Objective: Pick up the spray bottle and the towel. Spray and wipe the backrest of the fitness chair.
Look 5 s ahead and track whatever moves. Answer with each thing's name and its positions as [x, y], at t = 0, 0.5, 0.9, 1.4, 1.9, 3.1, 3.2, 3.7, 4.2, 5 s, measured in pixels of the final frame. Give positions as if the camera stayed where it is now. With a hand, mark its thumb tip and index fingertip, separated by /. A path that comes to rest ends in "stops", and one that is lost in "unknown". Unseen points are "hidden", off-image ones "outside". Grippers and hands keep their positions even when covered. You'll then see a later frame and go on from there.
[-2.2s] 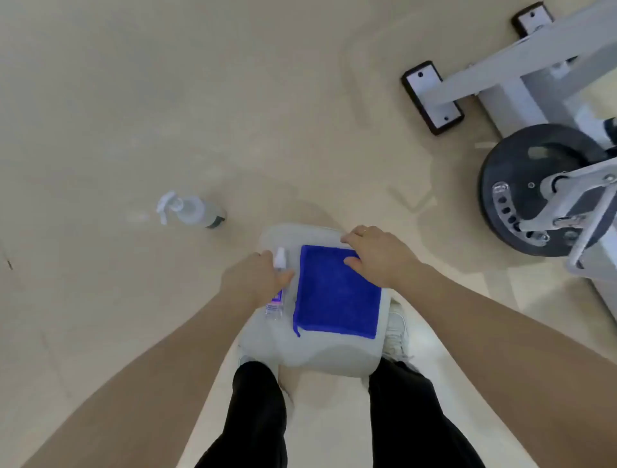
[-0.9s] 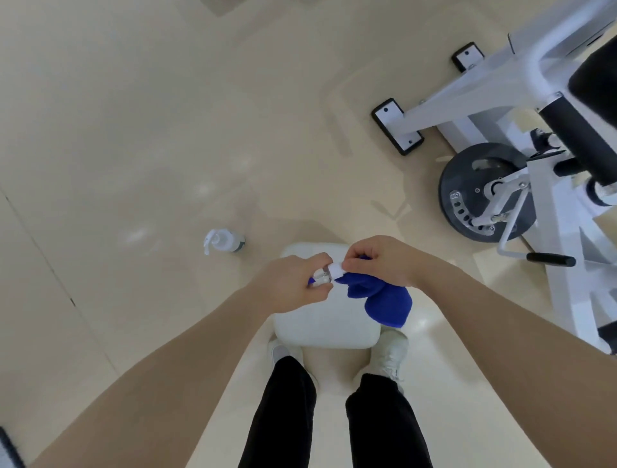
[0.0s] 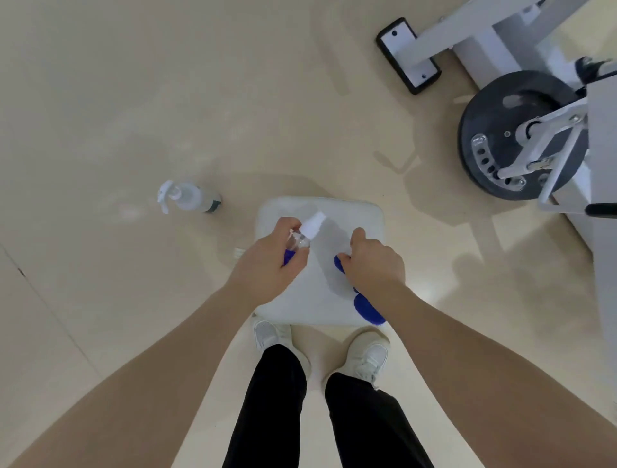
small clear spray bottle: [297, 242] [280, 241] [287, 243] hidden hidden hidden hidden hidden hidden hidden
blue towel: [361, 294] [348, 278] [373, 294] outside hidden hidden hidden hidden hidden hidden
left hand: [306, 244]/[300, 231] [289, 240]/[282, 230] [298, 252]/[289, 227] unknown
right hand: [349, 248]/[360, 247] [310, 250]/[329, 240] [357, 259]/[379, 264] outside unknown

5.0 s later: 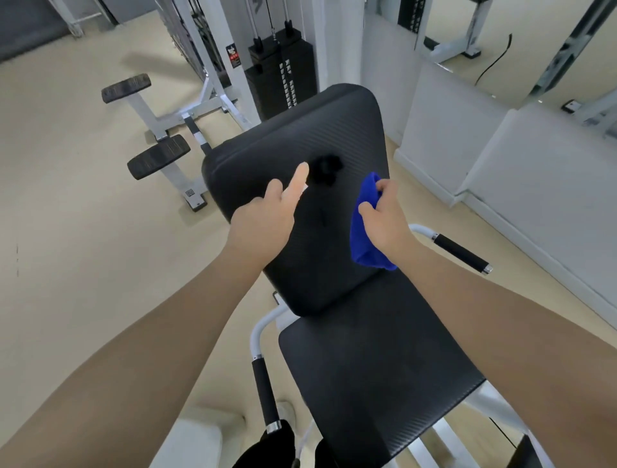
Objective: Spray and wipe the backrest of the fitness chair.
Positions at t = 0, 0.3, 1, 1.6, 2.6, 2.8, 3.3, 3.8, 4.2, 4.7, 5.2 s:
small clear spray bottle: [305, 188] [244, 178] [200, 193] [201, 195] [212, 198] [217, 198] [271, 167] [292, 166] [291, 164] [297, 168] [298, 168]
blue towel: [365, 227] [345, 156] [239, 156] [238, 175] [276, 172] [332, 163] [355, 161] [362, 146] [360, 135] [359, 176] [368, 176]
left hand: [284, 203]/[293, 160] [243, 187]/[237, 165] [216, 193]/[217, 167] [216, 202]/[221, 187] [219, 198]/[207, 155] [221, 197]/[210, 154] [271, 169]/[273, 122] [289, 175]/[295, 144] [287, 178]/[284, 172] stops
right hand: [365, 202]/[369, 191] [346, 139]/[355, 117] [245, 176]/[231, 154] [235, 186]/[214, 169] [275, 171]/[259, 147] [336, 142]/[336, 115] [361, 143]/[362, 118] [368, 126]/[369, 101] [367, 107]/[371, 84] [379, 147]/[389, 131] [377, 155]/[391, 133]

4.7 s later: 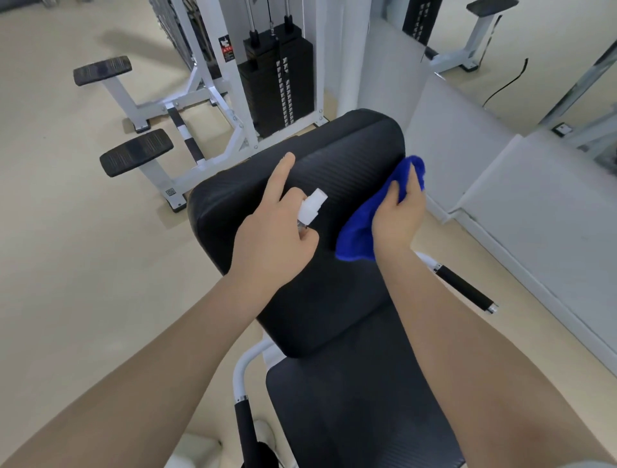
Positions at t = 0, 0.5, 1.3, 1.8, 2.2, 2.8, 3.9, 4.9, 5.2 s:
small clear spray bottle: [308, 212] [309, 211] [179, 250] [191, 267] [198, 277] [193, 298] [248, 305] [325, 296] [338, 298]
blue towel: [373, 214] [383, 215] [256, 238] [231, 230] [233, 262] [238, 281] [292, 250] [365, 241] [381, 240]
left hand: [301, 227]/[296, 221] [299, 225]/[295, 217] [200, 237]/[194, 209] [208, 262]/[195, 224] [209, 281]/[200, 226] [209, 304]/[192, 236] [259, 297]/[234, 240] [332, 292]/[338, 284] [346, 295]/[347, 296]
right hand: [400, 185]/[411, 166] [396, 194]/[412, 169] [259, 257]/[242, 231] [241, 246]/[214, 216] [241, 274]/[214, 250] [244, 289]/[218, 264] [299, 258]/[284, 235] [370, 229]/[372, 211] [391, 219]/[398, 205]

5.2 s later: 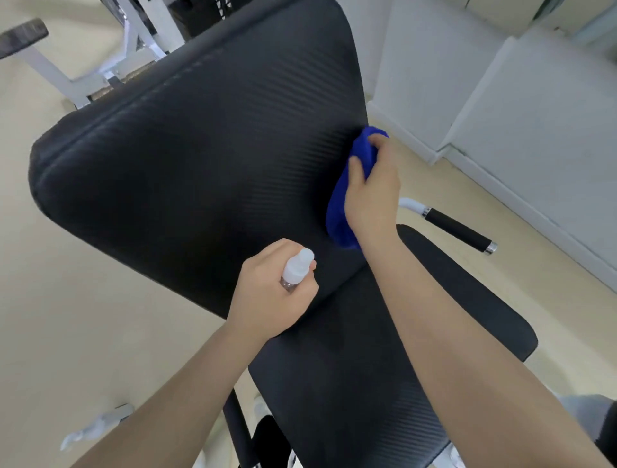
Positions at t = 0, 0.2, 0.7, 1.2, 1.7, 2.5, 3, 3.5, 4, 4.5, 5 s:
small clear spray bottle: [295, 271] [296, 265] [262, 281] [232, 300] [138, 317] [127, 360] [136, 346] [156, 345] [305, 315] [317, 292] [248, 332]
blue towel: [347, 189] [340, 185] [340, 155] [277, 111] [187, 144] [180, 205] [175, 215] [194, 209] [390, 294] [404, 285] [345, 265]
left hand: [304, 267]/[308, 266] [304, 262]/[304, 265] [276, 273]/[281, 272] [244, 289]/[246, 298] [140, 312]/[165, 302] [120, 321]/[138, 352] [129, 308]/[146, 355] [167, 322]/[167, 361] [320, 296]/[288, 332] [326, 274]/[310, 310] [263, 316]/[233, 347]
right hand: [356, 158]/[363, 140] [353, 151]/[359, 133] [348, 114]/[358, 86] [263, 127]/[260, 86] [195, 162]/[156, 119] [182, 208]/[148, 171] [194, 223]/[142, 191] [187, 212]/[174, 188] [388, 282]/[377, 253] [401, 261]/[395, 234] [352, 248]/[362, 227]

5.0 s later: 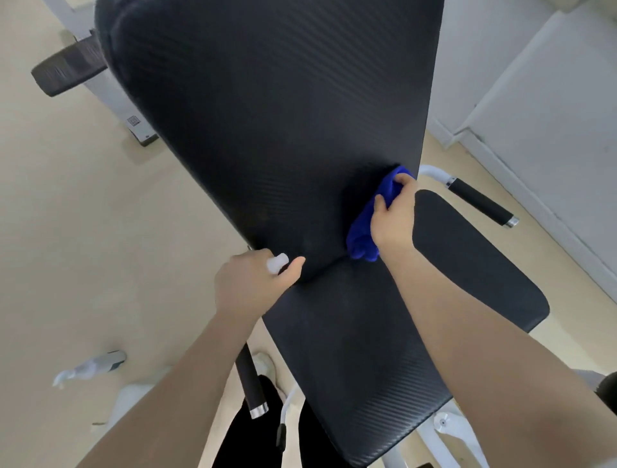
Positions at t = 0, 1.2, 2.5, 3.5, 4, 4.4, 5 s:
small clear spray bottle: [276, 264] [215, 257] [253, 269] [305, 271] [319, 260] [324, 259] [321, 265]
blue towel: [373, 214] [281, 248] [309, 204] [360, 204] [388, 149] [397, 176] [396, 205]
left hand: [292, 251]/[260, 276] [230, 251]/[240, 241] [266, 261]/[262, 268] [311, 266]/[308, 261] [323, 259]/[326, 256] [328, 258]/[331, 259] [325, 264]/[327, 266]
right hand: [384, 196]/[396, 177] [290, 258]/[262, 244] [310, 218]/[296, 191] [366, 199]/[370, 166] [395, 143]/[403, 107] [407, 159]/[421, 137] [406, 193]/[420, 172]

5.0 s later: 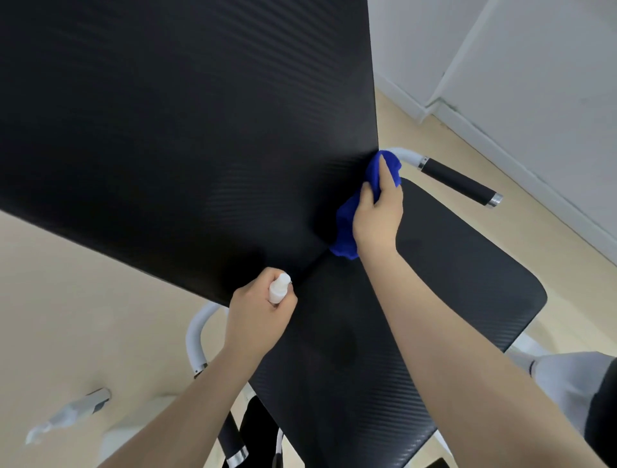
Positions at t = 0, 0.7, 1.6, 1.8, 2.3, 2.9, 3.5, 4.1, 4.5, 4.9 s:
small clear spray bottle: [279, 289] [243, 310] [169, 319] [159, 312] [158, 322] [228, 316] [267, 299] [256, 306] [354, 244] hidden
blue towel: [362, 203] [290, 290] [226, 272] [212, 287] [188, 220] [331, 162] [358, 247] [370, 280] [431, 251] [475, 223]
left hand: [284, 286]/[286, 290] [255, 304]/[259, 305] [182, 311]/[185, 291] [167, 310]/[172, 281] [170, 316]/[178, 306] [237, 312]/[243, 301] [279, 286]/[267, 313] [278, 296]/[259, 326] [383, 225]/[351, 267] [455, 167]/[438, 198]
right hand: [370, 187]/[383, 161] [302, 265]/[313, 245] [229, 291]/[210, 269] [219, 292]/[193, 281] [200, 229]/[166, 196] [349, 136]/[351, 106] [365, 217]/[359, 197] [378, 245]/[370, 224] [443, 220]/[442, 197] [506, 192]/[502, 179]

